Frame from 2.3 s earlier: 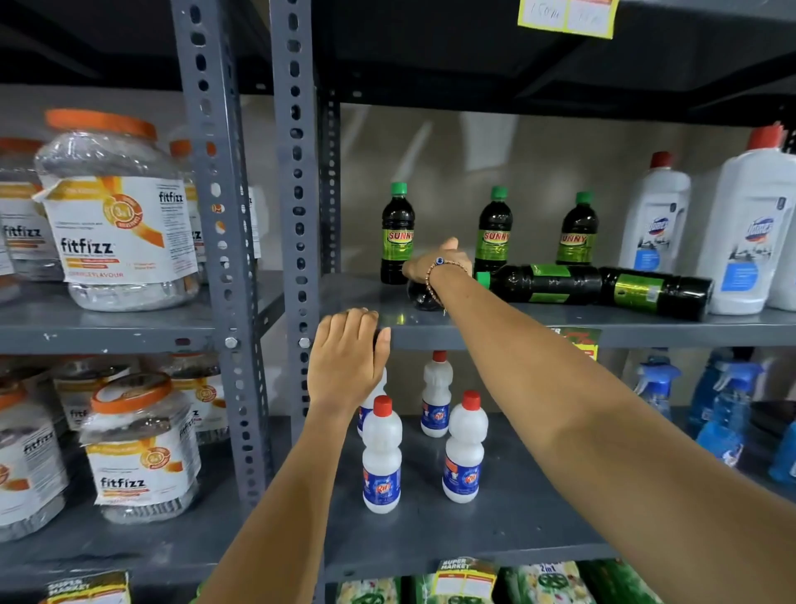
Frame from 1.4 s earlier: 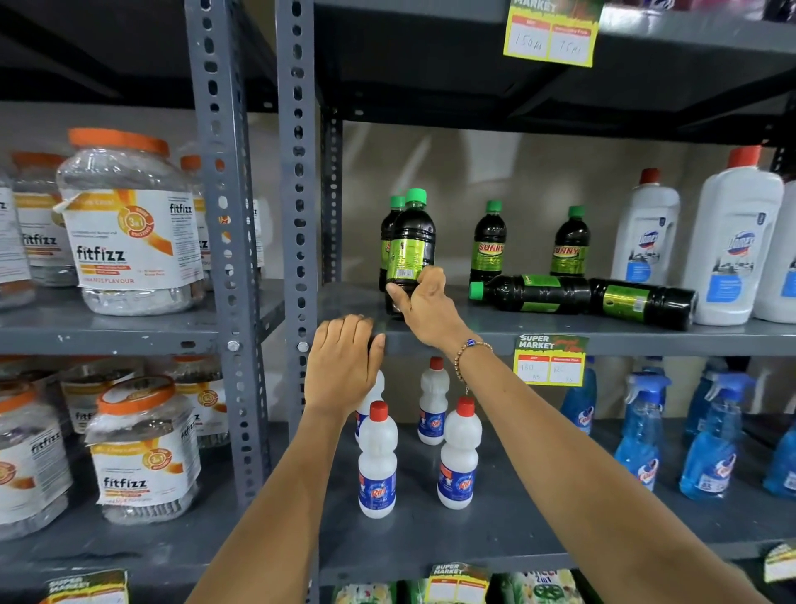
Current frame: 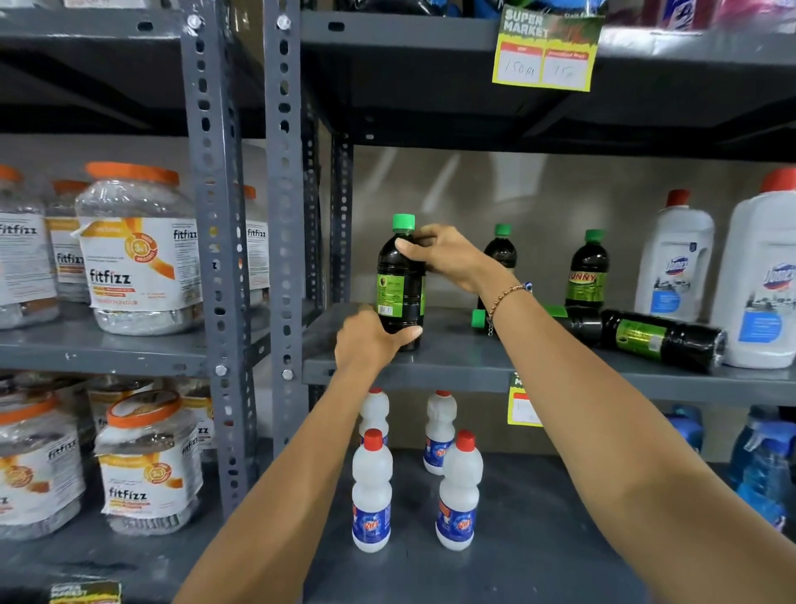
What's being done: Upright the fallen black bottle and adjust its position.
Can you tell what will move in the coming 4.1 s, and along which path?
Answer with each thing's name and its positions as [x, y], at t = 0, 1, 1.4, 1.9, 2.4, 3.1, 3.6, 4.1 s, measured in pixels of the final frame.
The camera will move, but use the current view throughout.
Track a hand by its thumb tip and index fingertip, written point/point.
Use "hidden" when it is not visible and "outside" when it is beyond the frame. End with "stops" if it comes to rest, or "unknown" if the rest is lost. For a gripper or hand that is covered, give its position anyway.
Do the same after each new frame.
left hand: [414, 328]/[382, 320] [425, 334]/[382, 305] [431, 333]/[390, 307] [406, 338]/[392, 309] [426, 338]/[387, 304] [403, 244]/[377, 249] [409, 274]/[399, 256] [404, 335]/[395, 299]
right hand: [393, 245]/[404, 240] [401, 247]/[406, 243] [406, 254]/[403, 250] [418, 243]/[422, 240] [408, 248]/[413, 240] [407, 344]/[410, 322] [406, 346]/[405, 319] [409, 348]/[417, 318]

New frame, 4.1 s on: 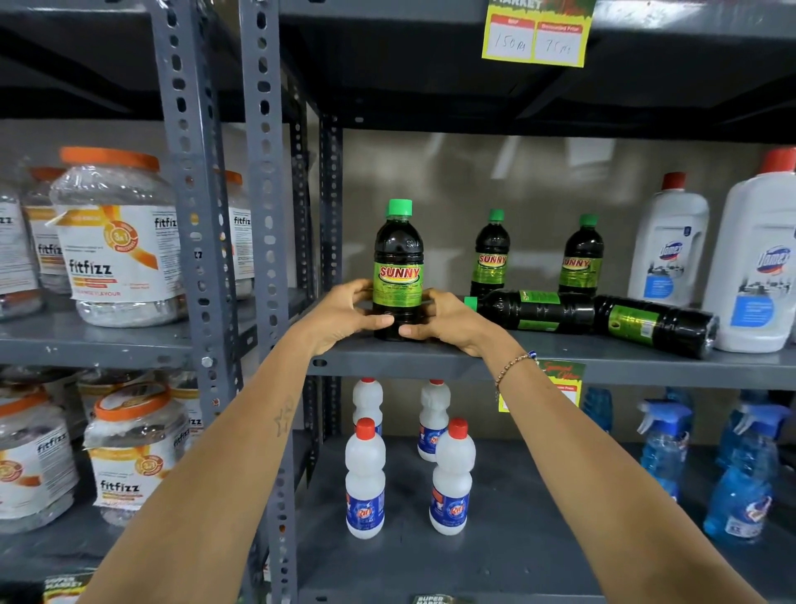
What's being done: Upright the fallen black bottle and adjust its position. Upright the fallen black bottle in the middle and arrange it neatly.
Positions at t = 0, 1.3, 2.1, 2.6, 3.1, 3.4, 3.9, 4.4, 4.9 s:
black bottle with green cap: [535, 311] [535, 311] [535, 311] [537, 312] [530, 287] [526, 272] [528, 276] stops
left hand: [394, 325]/[385, 288] [391, 333]/[381, 292] [488, 323]/[481, 339] [502, 342]/[482, 347] [489, 351]/[473, 346] [488, 355]/[472, 351] stops
right hand: [400, 337]/[408, 306] [395, 346]/[402, 309] [520, 300]/[518, 277] [519, 330]/[524, 294] [506, 305]/[521, 271] [504, 284]/[527, 266] [506, 326]/[517, 298] [497, 327]/[529, 307] [504, 321]/[531, 306]

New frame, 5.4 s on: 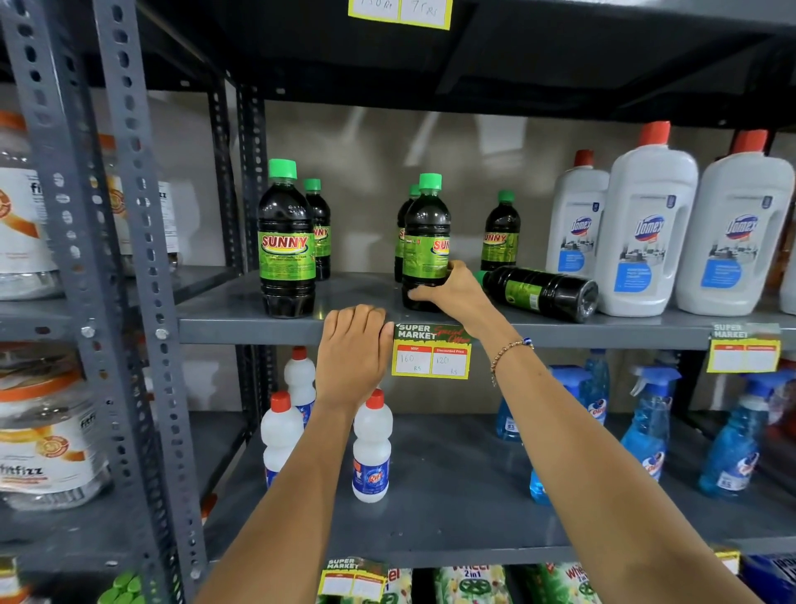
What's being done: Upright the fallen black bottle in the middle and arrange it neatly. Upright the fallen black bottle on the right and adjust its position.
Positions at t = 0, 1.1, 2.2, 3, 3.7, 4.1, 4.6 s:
black bottle with green cap: [536, 291] [536, 291] [536, 291] [536, 291] [536, 291] [535, 286] [531, 254]
left hand: [382, 321]/[374, 320] [382, 322]/[374, 320] [426, 290]/[407, 270] [422, 299]/[404, 268] [468, 295]/[466, 302] [502, 330]/[481, 323] [499, 324]/[480, 322]
right hand: [406, 295]/[432, 273] [404, 302]/[414, 286] [430, 295]/[421, 282] [432, 303]/[422, 286] [493, 269]/[497, 253] [523, 311]/[551, 275] [515, 274]/[545, 264]

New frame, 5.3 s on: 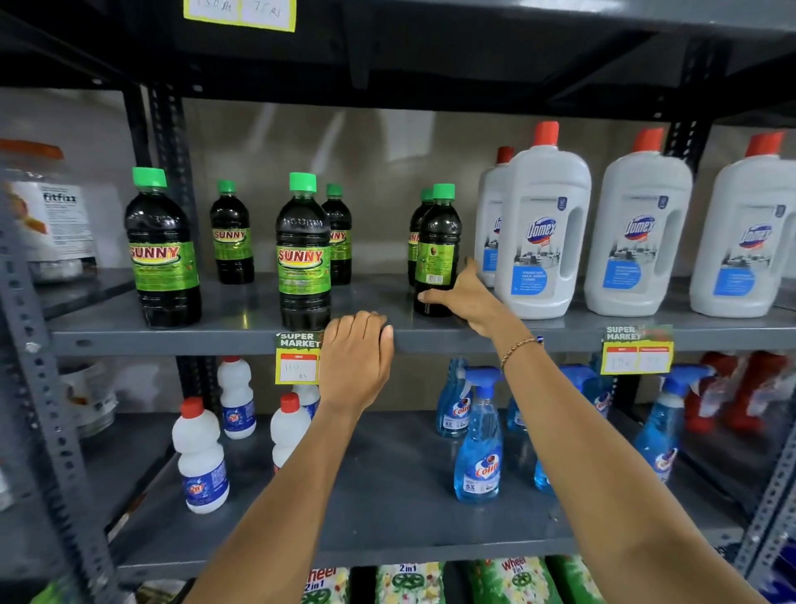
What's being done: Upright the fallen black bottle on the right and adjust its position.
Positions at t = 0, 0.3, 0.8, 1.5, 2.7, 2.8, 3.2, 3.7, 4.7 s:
left hand: [381, 325]/[376, 324] [380, 323]/[375, 324] [378, 323]/[377, 325] [379, 324]/[377, 323] [380, 326]/[378, 323] [380, 326]/[378, 322] [380, 327]/[378, 322] [380, 326]/[378, 323] [428, 303]/[420, 283]
right hand: [420, 302]/[451, 270] [411, 298]/[447, 268] [416, 303]/[444, 278] [413, 312]/[434, 285] [417, 307]/[450, 273] [421, 309]/[453, 274] [419, 304]/[459, 269] [417, 306]/[454, 272] [431, 297]/[449, 277]

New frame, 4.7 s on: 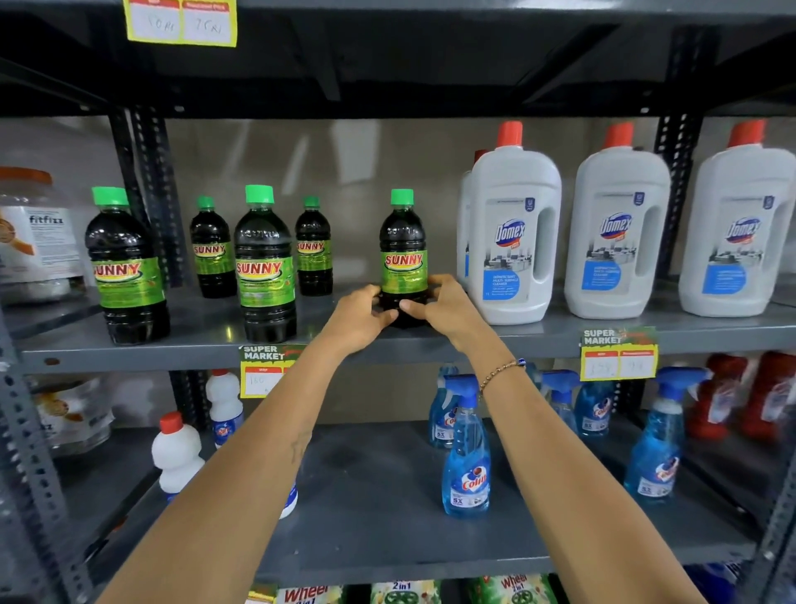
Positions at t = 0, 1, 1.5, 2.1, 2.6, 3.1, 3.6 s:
left hand: [397, 311]/[390, 291] [397, 326]/[386, 301] [397, 324]/[385, 299] [347, 310]/[341, 307] [251, 321]/[250, 323] stops
right hand: [400, 306]/[421, 284] [405, 314]/[425, 289] [406, 315]/[428, 289] [387, 295]/[395, 292] [263, 337]/[287, 312] [276, 337]/[291, 310] [277, 336]/[289, 308]

